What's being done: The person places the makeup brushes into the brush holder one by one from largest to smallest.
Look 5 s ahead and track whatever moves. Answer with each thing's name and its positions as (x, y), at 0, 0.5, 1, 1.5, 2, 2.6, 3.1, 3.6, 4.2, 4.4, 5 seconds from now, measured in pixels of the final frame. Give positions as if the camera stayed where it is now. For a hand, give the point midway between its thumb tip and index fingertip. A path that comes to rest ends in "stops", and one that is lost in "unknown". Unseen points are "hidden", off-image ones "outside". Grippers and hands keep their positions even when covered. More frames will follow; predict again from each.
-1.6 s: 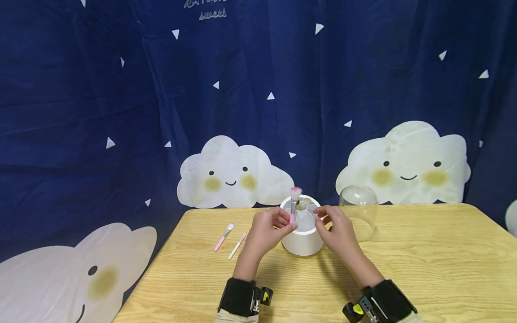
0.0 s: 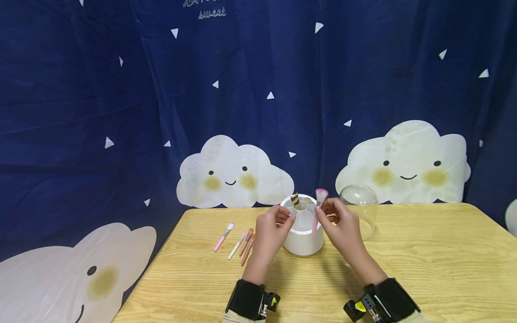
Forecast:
left hand: (294, 216) (291, 221) (289, 219) (291, 222) (288, 220) (288, 222) (288, 221) (288, 221) (287, 220) (285, 218) (242, 220)

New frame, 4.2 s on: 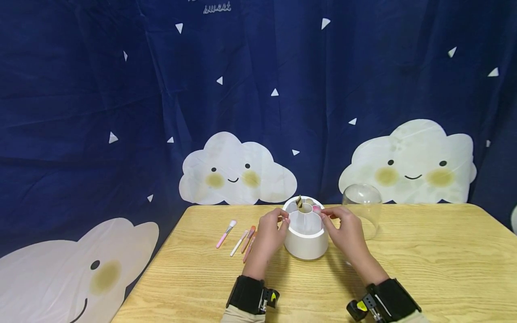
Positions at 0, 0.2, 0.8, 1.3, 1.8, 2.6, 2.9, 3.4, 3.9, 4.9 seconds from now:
medium pink makeup brush: (226, 234) (226, 234) (226, 234) (226, 234) (225, 234) (228, 226) (225, 219) (230, 210) (247, 201) (273, 193)
left hand: (290, 218) (288, 216) (245, 217) (227, 233) (223, 241) (226, 239) (228, 232) (235, 223) (250, 213) (276, 208)

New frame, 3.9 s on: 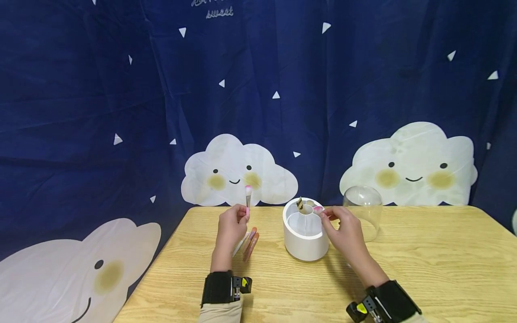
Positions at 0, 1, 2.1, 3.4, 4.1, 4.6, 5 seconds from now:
medium pink makeup brush: (248, 202) (274, 194) (311, 203) (326, 200) (326, 203) (323, 206) (320, 207)
left hand: (251, 214) (277, 209) (310, 218) (292, 211) (292, 221) stops
right hand: (324, 215) (324, 215) (316, 208) (326, 204) (328, 205) (325, 211) (321, 215)

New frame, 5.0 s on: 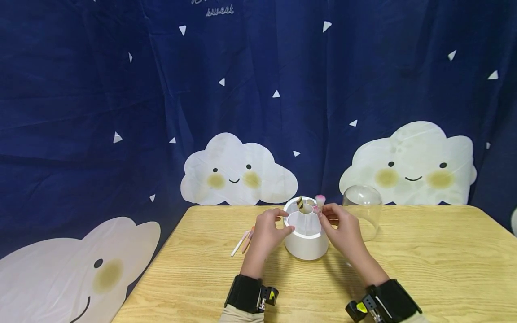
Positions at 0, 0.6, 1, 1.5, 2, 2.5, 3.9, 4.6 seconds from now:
left hand: (293, 221) (292, 222) (293, 222) (291, 220) (271, 212) (248, 223) (247, 245) (247, 246)

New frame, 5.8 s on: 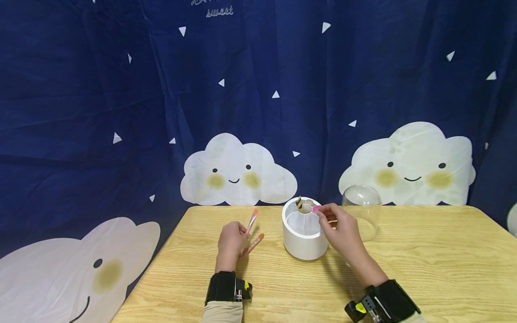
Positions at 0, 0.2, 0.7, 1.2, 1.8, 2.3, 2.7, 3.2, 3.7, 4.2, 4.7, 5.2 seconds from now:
flat orange-bristled makeup brush: (250, 224) (255, 218) (263, 206) (277, 201) (293, 203) (309, 208) (315, 210) (318, 211) (317, 212) stops
left hand: (250, 235) (255, 230) (265, 217) (280, 213) (295, 216) (309, 223) (314, 226) (306, 216) (290, 216) (292, 220) (294, 223) (297, 225)

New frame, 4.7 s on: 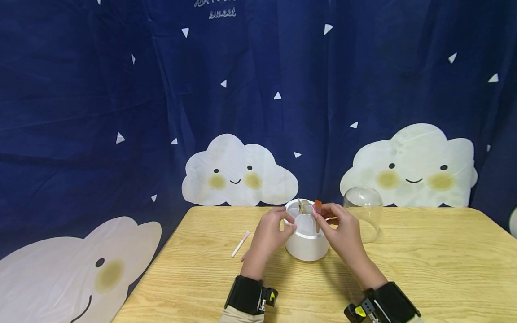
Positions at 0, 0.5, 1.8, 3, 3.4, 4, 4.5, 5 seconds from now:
slim rose-gold makeup brush: (243, 258) (243, 258) (243, 258) (243, 258) (243, 258) (243, 258) (256, 243) (260, 225)
left hand: (295, 224) (298, 226) (299, 226) (264, 222) (258, 239) (254, 251) (254, 250) (257, 234)

